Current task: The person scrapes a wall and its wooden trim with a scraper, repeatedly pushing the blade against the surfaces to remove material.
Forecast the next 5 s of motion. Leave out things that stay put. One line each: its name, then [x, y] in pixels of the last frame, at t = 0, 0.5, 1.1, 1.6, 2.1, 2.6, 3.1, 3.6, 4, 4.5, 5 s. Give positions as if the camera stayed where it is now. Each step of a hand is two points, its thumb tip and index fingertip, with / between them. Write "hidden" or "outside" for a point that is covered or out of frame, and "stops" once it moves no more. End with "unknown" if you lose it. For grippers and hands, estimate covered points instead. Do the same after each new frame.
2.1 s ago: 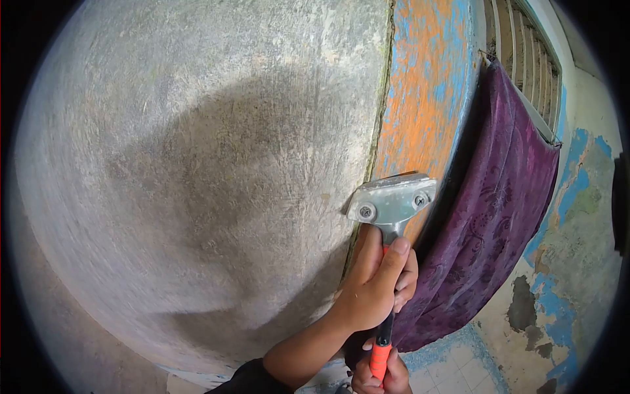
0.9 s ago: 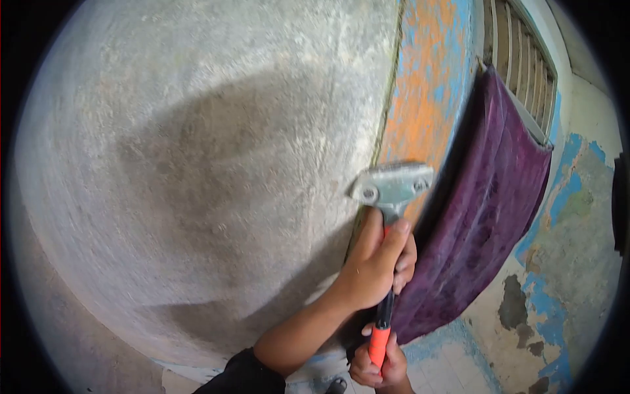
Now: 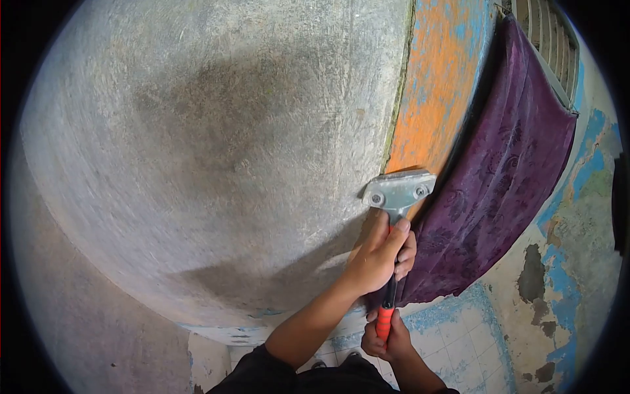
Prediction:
metal scraper with orange and black handle: [395, 222] [400, 210] [391, 213] [357, 283] [368, 263] [369, 265] [372, 266] [373, 258] [369, 269] [363, 277] [369, 270]
left hand: [406, 222]/[412, 209] [414, 209]/[416, 207] [407, 211]/[410, 214] [367, 281]/[371, 286] [382, 262]/[383, 270] [378, 267]/[377, 270] [378, 267]/[382, 268] [383, 261]/[376, 263] [378, 273]/[376, 273] [370, 281]/[371, 277] [376, 272]/[379, 269]
right hand: [401, 310]/[368, 318] [407, 303]/[374, 312] [405, 300]/[377, 313] [373, 331]/[357, 343] [370, 324]/[347, 334] [357, 322]/[332, 328] [363, 326]/[334, 331] [359, 318]/[329, 323] [356, 326]/[326, 330] [347, 329]/[321, 333] [354, 324]/[326, 327]

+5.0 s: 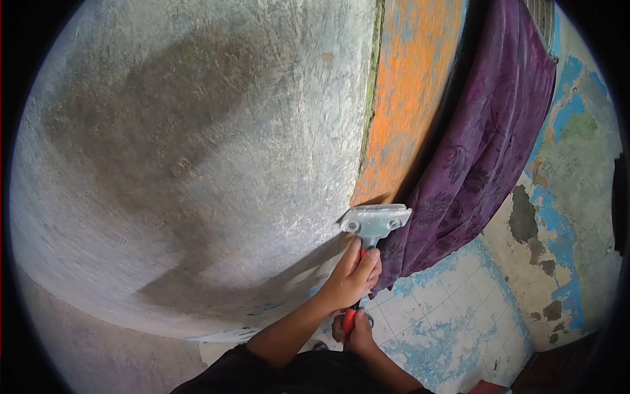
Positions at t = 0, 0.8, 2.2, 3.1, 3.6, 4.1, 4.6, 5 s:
metal scraper with orange and black handle: [367, 248] [367, 249] [366, 249] [373, 236] [373, 228] [374, 223] [347, 236] [314, 262]
left hand: [377, 253]/[379, 248] [375, 251]/[379, 251] [375, 252]/[378, 251] [384, 240]/[385, 246] [388, 229]/[394, 222] [386, 223]/[393, 211] [357, 239]/[367, 243] [327, 263]/[326, 263]
right hand: [362, 308]/[332, 316] [363, 312]/[332, 322] [358, 311]/[332, 329] [375, 305]/[346, 319] [385, 298]/[365, 310] [397, 312]/[376, 317] [397, 316]/[367, 316] [358, 329]/[346, 314]

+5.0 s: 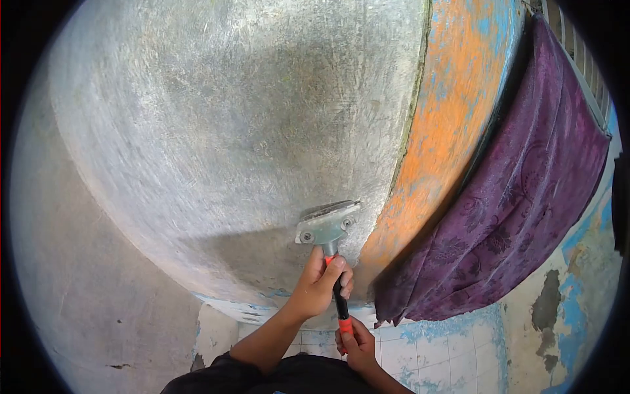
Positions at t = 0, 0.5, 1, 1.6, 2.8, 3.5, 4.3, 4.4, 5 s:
metal scraper with orange and black handle: [332, 258] [334, 255] [333, 258] [337, 260] [290, 265] [323, 264] [333, 251] [336, 259] [412, 205]
left hand: [339, 258]/[339, 260] [340, 258]/[347, 249] [342, 264]/[347, 255] [342, 263]/[350, 250] [280, 264]/[296, 266] [317, 263]/[331, 265] [332, 252]/[343, 251] [335, 261]/[347, 260] [424, 192]/[439, 185]
right hand: [344, 332]/[340, 317] [337, 335]/[323, 337] [334, 338]/[321, 343] [338, 340]/[328, 330] [310, 337]/[295, 331] [321, 337]/[306, 328] [335, 325]/[321, 319] [342, 329]/[331, 326] [411, 325]/[391, 297]

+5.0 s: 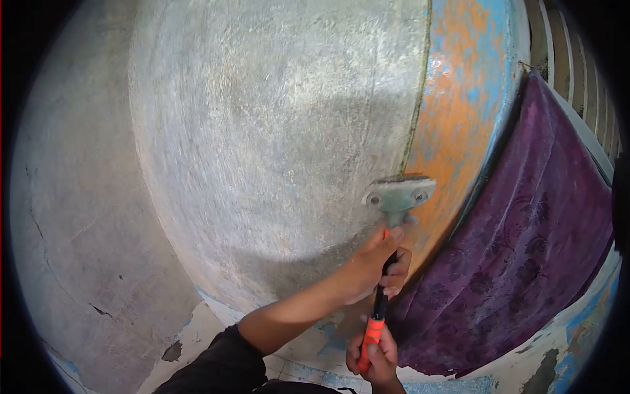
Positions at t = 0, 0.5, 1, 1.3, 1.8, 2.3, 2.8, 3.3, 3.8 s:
metal scraper with orange and black handle: [392, 238] [450, 222] [472, 172] [463, 168] [460, 160] [470, 134] [464, 127] [460, 135] [461, 120]
left hand: [397, 226]/[416, 226] [465, 184]/[477, 192] [479, 98]/[492, 119] [470, 92]/[482, 114] [467, 80]/[477, 104] [469, 43]/[484, 67] [468, 37]/[484, 60] [461, 40]/[484, 61] [463, 24]/[484, 46]
right hand: [373, 344]/[364, 317] [433, 328]/[408, 294] [470, 270]/[441, 242] [465, 264]/[436, 240] [462, 254]/[431, 242] [483, 216]/[451, 209] [475, 211]/[441, 192] [467, 215]/[431, 194] [472, 194]/[436, 178]

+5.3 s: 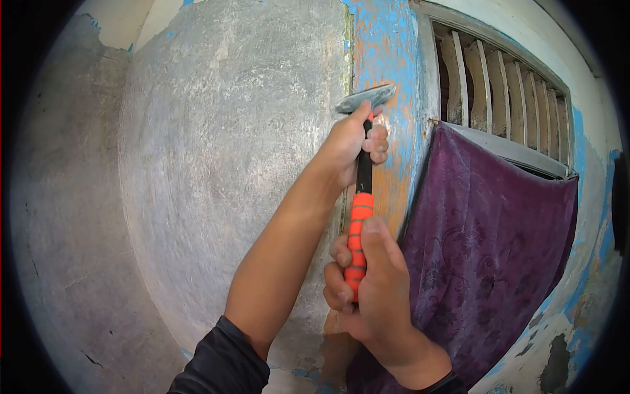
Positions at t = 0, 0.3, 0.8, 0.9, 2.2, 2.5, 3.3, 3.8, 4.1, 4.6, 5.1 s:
metal scraper with orange and black handle: [364, 179] [365, 181] [366, 193] [369, 195] [369, 173] [372, 163] [368, 163] [367, 157] [370, 160] [369, 153] [370, 165]
left hand: [367, 103]/[385, 112] [366, 105]/[383, 117] [366, 115]/[383, 125] [366, 115]/[383, 124] [367, 95]/[382, 107] [368, 88]/[383, 99] [368, 88]/[380, 98] [364, 82]/[376, 91] [366, 84]/[376, 95] [362, 78]/[372, 89] [363, 87]/[372, 98]
right hand: [375, 219]/[351, 223] [374, 223]/[351, 224] [374, 236]/[353, 238] [377, 236]/[355, 236] [381, 208]/[359, 207] [380, 204]/[361, 203] [378, 200]/[361, 212] [377, 190]/[357, 191] [382, 192]/[360, 186] [383, 188]/[362, 181] [381, 201]/[362, 190]

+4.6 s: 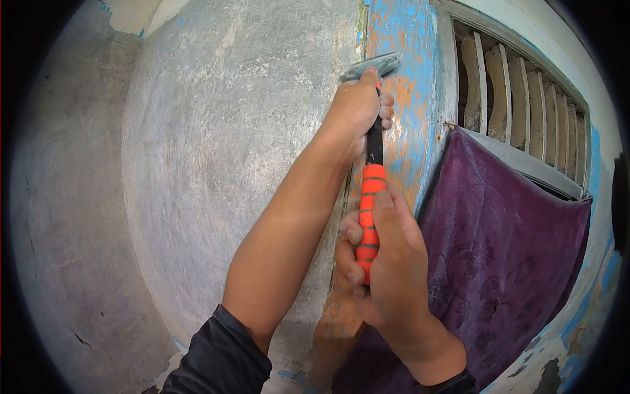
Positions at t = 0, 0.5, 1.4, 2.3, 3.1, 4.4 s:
metal scraper with orange and black handle: [374, 155] [374, 169] [382, 124] [385, 98] [374, 92] [308, 351]
left hand: [372, 70]/[383, 84] [373, 81]/[382, 94] [381, 44]/[392, 57] [381, 28]/[387, 40] [377, 24]/[383, 37] [307, 344]/[306, 349]
right hand: [385, 198]/[362, 186] [381, 212]/[361, 197] [392, 146]/[370, 139] [387, 114]/[371, 110] [373, 106]/[359, 104] [302, 387]/[290, 386]

